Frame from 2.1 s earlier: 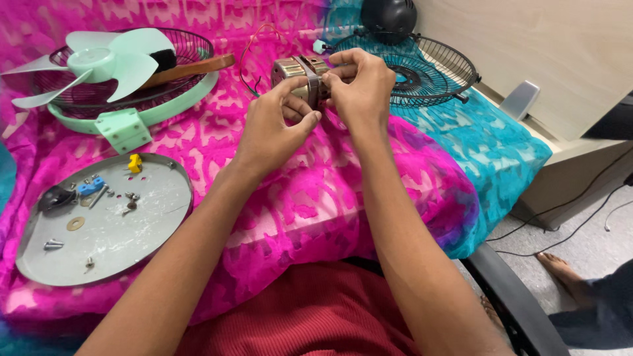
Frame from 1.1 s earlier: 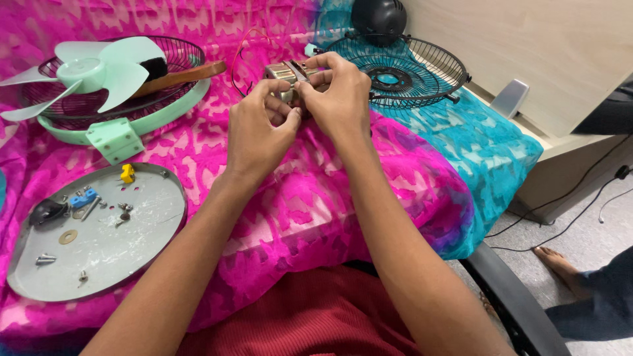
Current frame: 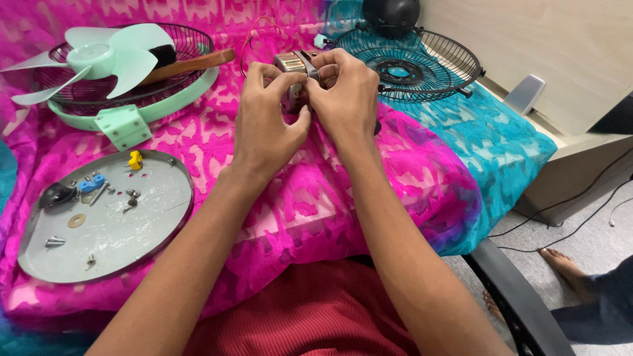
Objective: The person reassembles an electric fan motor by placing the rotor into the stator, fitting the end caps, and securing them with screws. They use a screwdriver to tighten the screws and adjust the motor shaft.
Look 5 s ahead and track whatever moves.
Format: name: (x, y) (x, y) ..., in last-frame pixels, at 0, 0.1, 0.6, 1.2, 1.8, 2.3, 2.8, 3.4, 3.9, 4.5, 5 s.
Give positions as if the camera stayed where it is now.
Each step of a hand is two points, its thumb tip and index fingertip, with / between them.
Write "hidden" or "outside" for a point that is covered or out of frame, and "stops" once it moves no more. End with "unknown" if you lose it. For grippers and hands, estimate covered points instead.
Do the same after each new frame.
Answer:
small metal screw: (132, 192) (132, 192) (132, 192) (132, 192) (132, 192) (132, 192) (132, 192) (132, 195) (220, 138) (321, 73) (307, 73)
left hand: (306, 110)/(302, 78) (305, 111)/(302, 78) (305, 110)/(301, 81) (307, 109)/(300, 80) (300, 113)/(285, 82) (306, 117)/(285, 82) (306, 116)/(281, 81) (307, 118)/(282, 79) (305, 99)/(274, 59) (282, 55)/(319, 58) (326, 26)/(334, 65)
right hand: (310, 78)/(316, 62) (310, 78)/(316, 61) (310, 83)/(316, 60) (314, 80)/(324, 48) (114, 185)/(96, 175) (134, 153)/(116, 159) (126, 203)/(123, 193) (133, 190)/(143, 183) (231, 59)/(240, 55) (327, 72)/(326, 66) (313, 74)/(312, 64)

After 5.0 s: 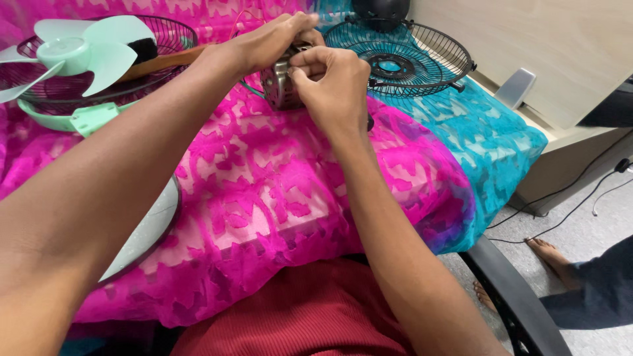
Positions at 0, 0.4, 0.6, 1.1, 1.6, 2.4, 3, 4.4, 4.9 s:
left hand: (309, 19)/(319, 59) (323, 20)/(316, 67) (318, 20)/(319, 63) (315, 22)/(315, 64) (314, 34)/(311, 54) (290, 11)/(307, 50) (287, 8)/(313, 44) (285, 6)/(312, 50) (282, 8)/(312, 45)
right hand: (297, 69)/(295, 59) (293, 69)/(290, 62) (292, 69)/(290, 63) (290, 75)/(291, 67) (290, 74)/(291, 68) (289, 69)/(290, 60) (281, 66)/(292, 69) stops

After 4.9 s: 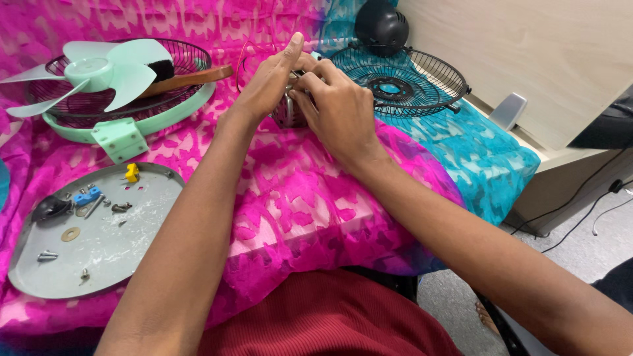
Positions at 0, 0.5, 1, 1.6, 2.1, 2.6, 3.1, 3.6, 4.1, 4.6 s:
left hand: (295, 37)/(321, 69) (295, 37)/(320, 67) (311, 58)/(317, 75) (313, 64)/(318, 69) (310, 60)/(320, 63) (310, 52)/(315, 57) (309, 51)/(313, 66) (307, 53)/(314, 66) (309, 56)/(317, 76) (309, 52)/(316, 71)

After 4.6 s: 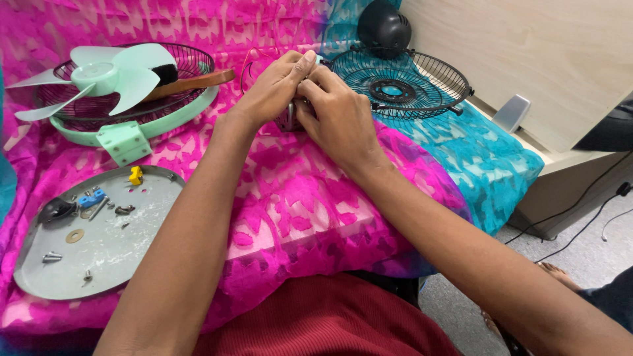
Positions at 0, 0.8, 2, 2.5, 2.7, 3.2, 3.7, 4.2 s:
right hand: (300, 102)/(300, 90) (296, 102)/(299, 100) (294, 108)/(300, 99) (297, 106)/(301, 98) (298, 104)/(301, 95) (297, 105)/(303, 103) (298, 109)/(305, 106) (297, 108)/(303, 101)

